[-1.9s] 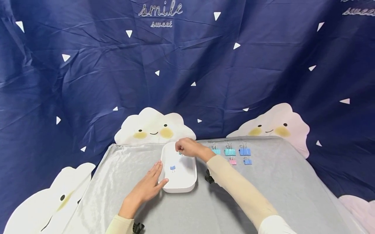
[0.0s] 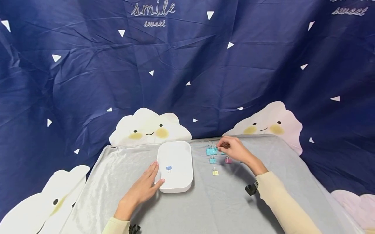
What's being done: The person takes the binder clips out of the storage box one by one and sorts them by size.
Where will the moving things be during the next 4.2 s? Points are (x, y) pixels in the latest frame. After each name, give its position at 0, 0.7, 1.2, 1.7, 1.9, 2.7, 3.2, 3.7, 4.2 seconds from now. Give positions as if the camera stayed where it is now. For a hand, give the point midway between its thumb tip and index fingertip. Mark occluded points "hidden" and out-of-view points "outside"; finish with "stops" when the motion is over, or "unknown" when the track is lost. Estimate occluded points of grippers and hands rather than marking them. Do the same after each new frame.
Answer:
small teal binder clip: (215, 149) (229, 167) (231, 173) stops
right hand: (222, 148) (236, 165) (237, 171) (237, 170) (238, 170) (207, 156) (180, 156) (170, 161) (174, 170)

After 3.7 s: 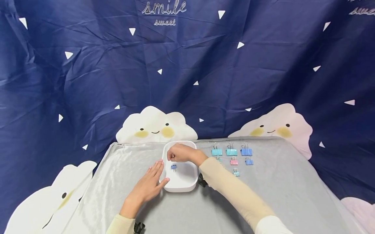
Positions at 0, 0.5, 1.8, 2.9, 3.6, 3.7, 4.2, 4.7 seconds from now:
small blue binder clip: (174, 167) (174, 167) (174, 167) (199, 159) (228, 164) (233, 165) (247, 172) (251, 174)
right hand: (175, 160) (179, 170) (178, 164) (203, 157) (234, 163) (239, 164) (254, 170) (258, 173)

